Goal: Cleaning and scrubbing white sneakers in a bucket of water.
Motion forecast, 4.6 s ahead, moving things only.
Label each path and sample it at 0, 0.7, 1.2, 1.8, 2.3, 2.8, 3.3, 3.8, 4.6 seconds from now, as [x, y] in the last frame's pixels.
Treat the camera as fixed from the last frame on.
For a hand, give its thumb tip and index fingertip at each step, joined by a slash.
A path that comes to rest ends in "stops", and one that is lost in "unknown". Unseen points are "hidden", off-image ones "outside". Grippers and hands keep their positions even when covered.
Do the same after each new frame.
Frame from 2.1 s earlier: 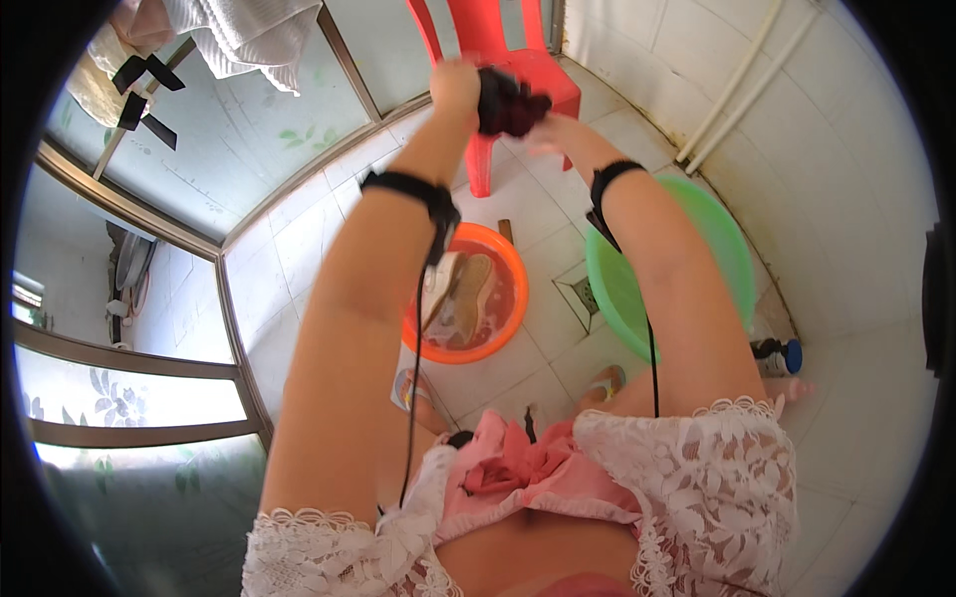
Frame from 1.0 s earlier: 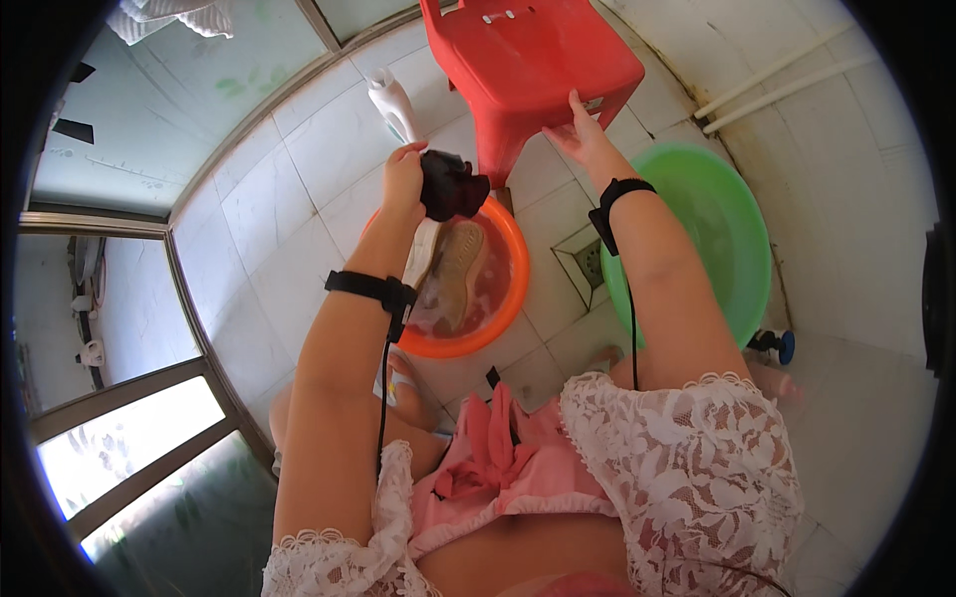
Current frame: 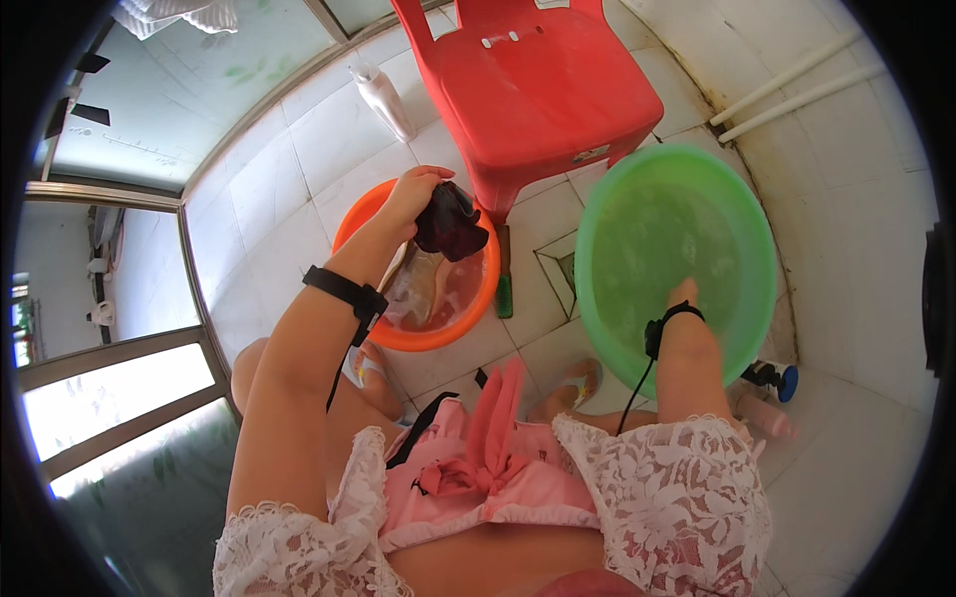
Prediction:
dark maroon cloth: [450, 222] [421, 206] [391, 205] [413, 214] [448, 201] [425, 195] [415, 204] [434, 201] [500, 65]
green scrub brush with wooden handle: [503, 276] [503, 276] [503, 276] [529, 287] [546, 251] [661, 255] [702, 321] [609, 162] [618, 106]
left hand: [439, 181]/[453, 176] [409, 163]/[422, 151] [389, 152]/[404, 141] [393, 178]/[407, 169] [457, 143]/[467, 142] [432, 136]/[442, 148] [431, 146]/[436, 163] [452, 149]/[456, 158] [506, 51]/[474, 46]
right hand: [687, 268]/[673, 260] [478, 122]/[497, 100] [581, 199]/[593, 190] [528, 278]/[536, 284] [566, 225]/[571, 224] [667, 265]/[672, 256] [703, 311]/[698, 319] [601, 188]/[595, 152] [612, 143]/[613, 107]

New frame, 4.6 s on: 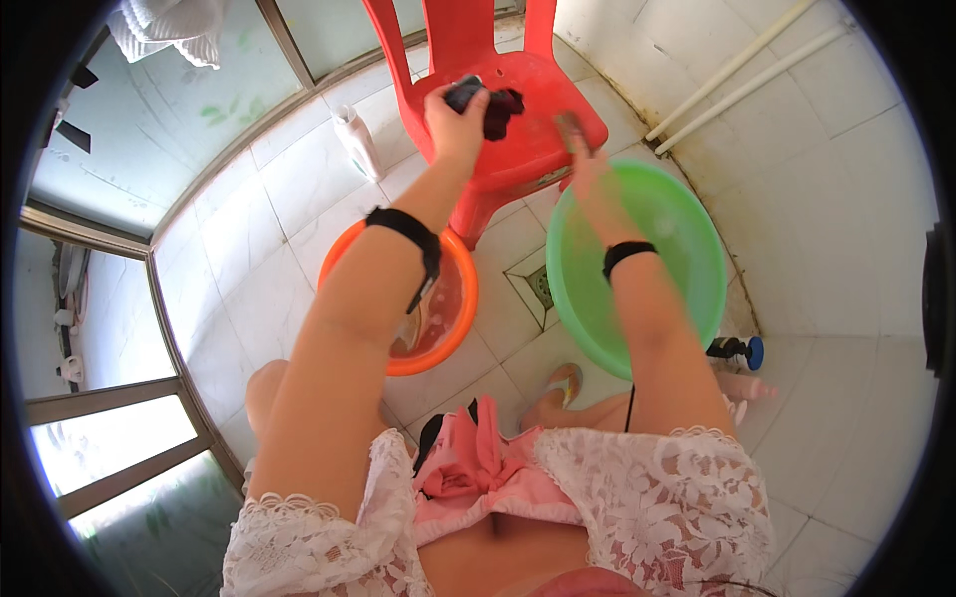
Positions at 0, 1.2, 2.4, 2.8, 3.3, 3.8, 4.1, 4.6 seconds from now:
dark maroon cloth: [490, 107] [510, 183] stops
green scrub brush with wooden handle: [572, 137] hidden [540, 147] stops
white sneaker: [409, 325] hidden [433, 291] [451, 302] [467, 305] [455, 304] [473, 305] [455, 322]
left hand: [478, 95]/[448, 91] [438, 237]/[409, 215] [414, 304]/[413, 303] [449, 324]/[440, 329] [454, 318]/[457, 325] [444, 314]/[454, 314] [458, 315]/[455, 306] [465, 304]/[459, 291]
right hand: [563, 169]/[562, 139] [520, 107]/[546, 93] [453, 289]/[466, 283] [453, 300]/[479, 294] [466, 299]/[470, 305] [509, 251]/[508, 239] [482, 292]/[480, 271] [456, 275]/[450, 270]

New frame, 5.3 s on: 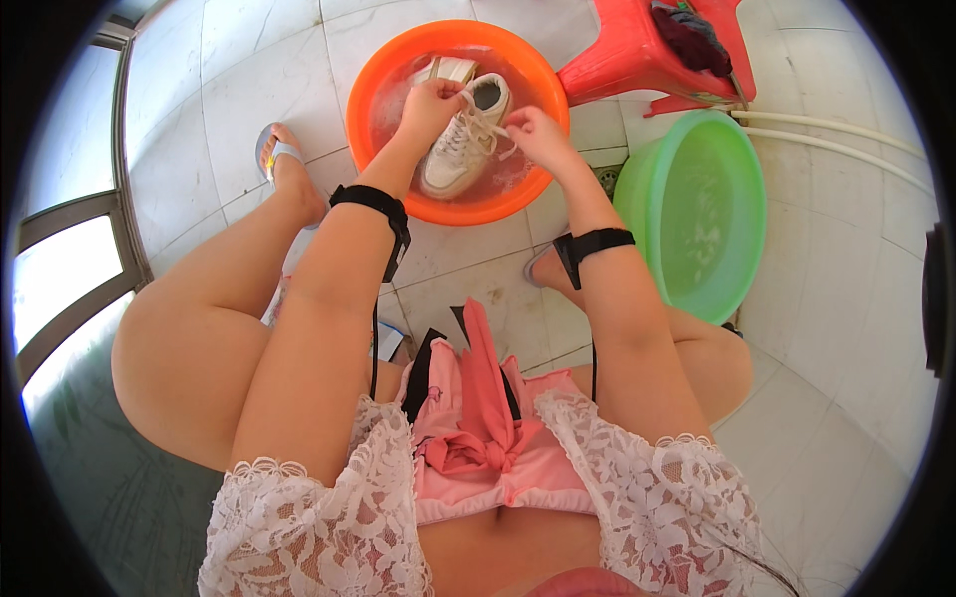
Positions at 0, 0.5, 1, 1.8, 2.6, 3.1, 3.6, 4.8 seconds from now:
white sneaker: [465, 139] [473, 134] [466, 131] [460, 133] [489, 122] [500, 86] stops
white sneaker: [445, 75] [445, 75] [445, 75] [445, 75] [432, 98] [436, 125] [442, 119] [399, 95]
left hand: [466, 99]/[464, 95] [493, 68]/[504, 54] [468, 122]/[476, 112] [464, 52]/[461, 57] [438, 134]/[420, 119] [472, 146]/[463, 126] [459, 130]/[453, 122] [456, 96]/[453, 93]
right hand: [498, 143]/[499, 135] [509, 102]/[515, 92] [529, 51]/[520, 58] [520, 69]/[539, 72] [482, 142]/[475, 124] [453, 107]/[449, 94] [495, 111]/[491, 101] [475, 51]/[478, 61]

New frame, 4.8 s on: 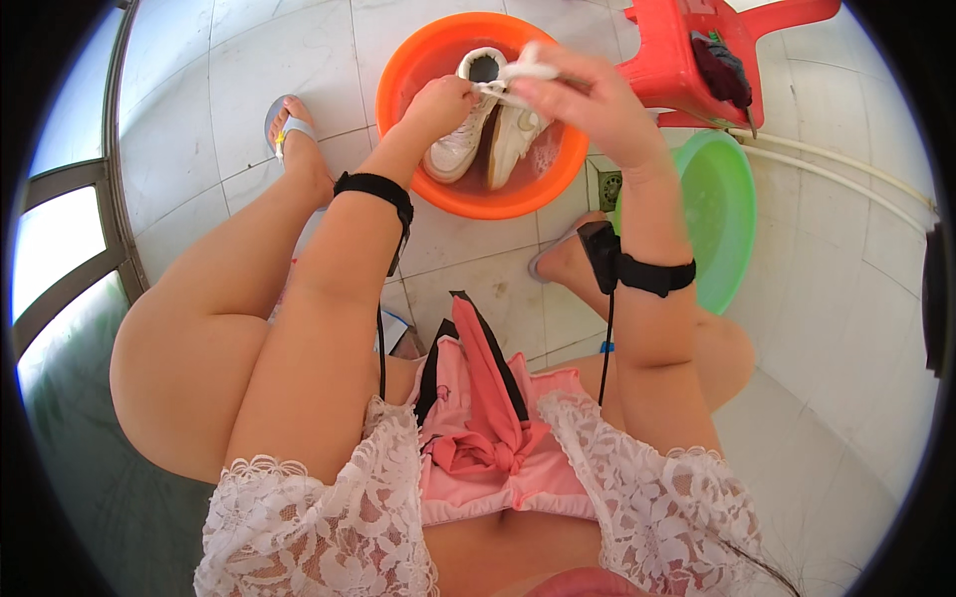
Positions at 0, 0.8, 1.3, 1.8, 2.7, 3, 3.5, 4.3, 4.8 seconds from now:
white sneaker: [515, 137] [515, 137] [515, 137] [515, 137] [515, 137] [515, 137] [512, 113] [520, 134] [500, 138]
white sneaker: [463, 119] [460, 115] [457, 119] [466, 120] [473, 112] [479, 121] [464, 126] [475, 138] [475, 138]
left hand: [477, 100]/[474, 95] [461, 104]/[453, 92] [462, 89]/[453, 84] [460, 84]/[454, 86] [438, 25]/[423, 13] [441, 113]/[460, 84] [445, 109]/[439, 88] [475, 107]/[466, 96] [458, 121]/[446, 107]
right hand: [527, 70]/[526, 78] [505, 73]/[503, 67] [460, 112]/[464, 99] [480, 116]/[490, 113] [452, 115]/[441, 95] [464, 116]/[457, 100] [510, 132]/[521, 130] [480, 147]/[489, 133] [483, 136]/[480, 122]

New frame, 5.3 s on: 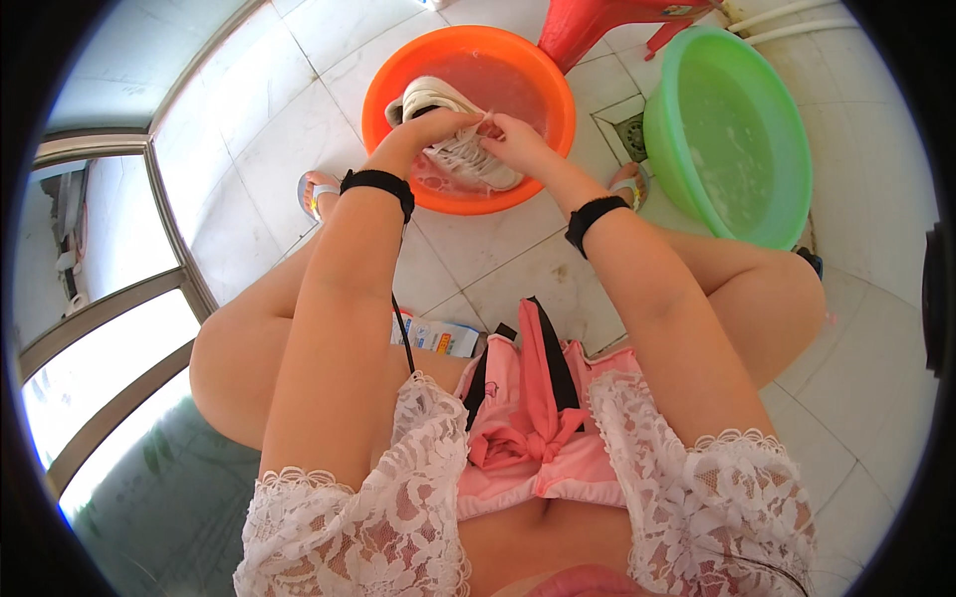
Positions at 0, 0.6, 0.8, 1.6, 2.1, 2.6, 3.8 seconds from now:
white sneaker: [463, 137] [494, 124] [480, 118] [448, 116] [456, 121] [469, 116] [477, 143]
left hand: [479, 114]/[462, 119] [468, 90]/[494, 103] [467, 98]/[476, 97] [454, 120]/[461, 105] [457, 139]/[458, 121] [455, 113]/[459, 106] [473, 127]/[478, 119]
right hand: [476, 139]/[473, 124] [477, 152]/[483, 148] [493, 205]/[491, 195] [468, 129]/[466, 116] [471, 145]/[476, 142] [468, 111]/[474, 129] [502, 60]/[484, 62]

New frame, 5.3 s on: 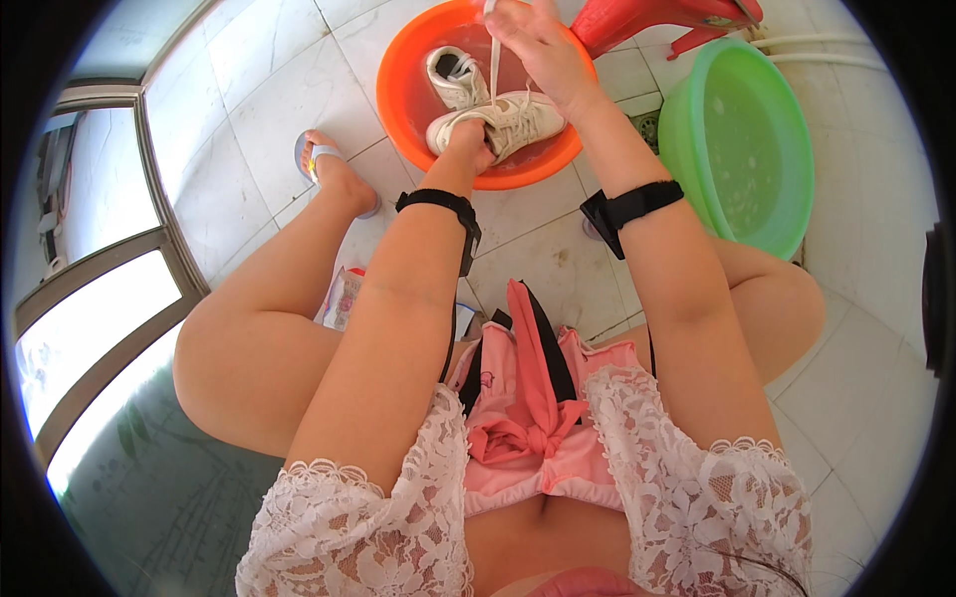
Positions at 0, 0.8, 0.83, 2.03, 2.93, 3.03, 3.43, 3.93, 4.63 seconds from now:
white sneaker: [499, 124] [491, 119] [497, 119] [513, 138] [485, 117] [498, 111] [463, 136] stops
left hand: [487, 112]/[499, 104] [481, 114]/[495, 107] [486, 113]/[500, 106] [490, 108]/[494, 100] [477, 123]/[484, 123] [479, 127]/[476, 122] [483, 70]/[478, 63] [490, 42]/[484, 36] [447, 47]/[451, 40]
right hand: [499, 12]/[496, 1] [511, 119]/[516, 135] [517, 118]/[524, 135] [532, 65]/[532, 67] [511, 146]/[500, 130] [527, 124]/[515, 103] [567, 465]/[571, 432] outside/[747, 596] [630, 591]/[614, 560]

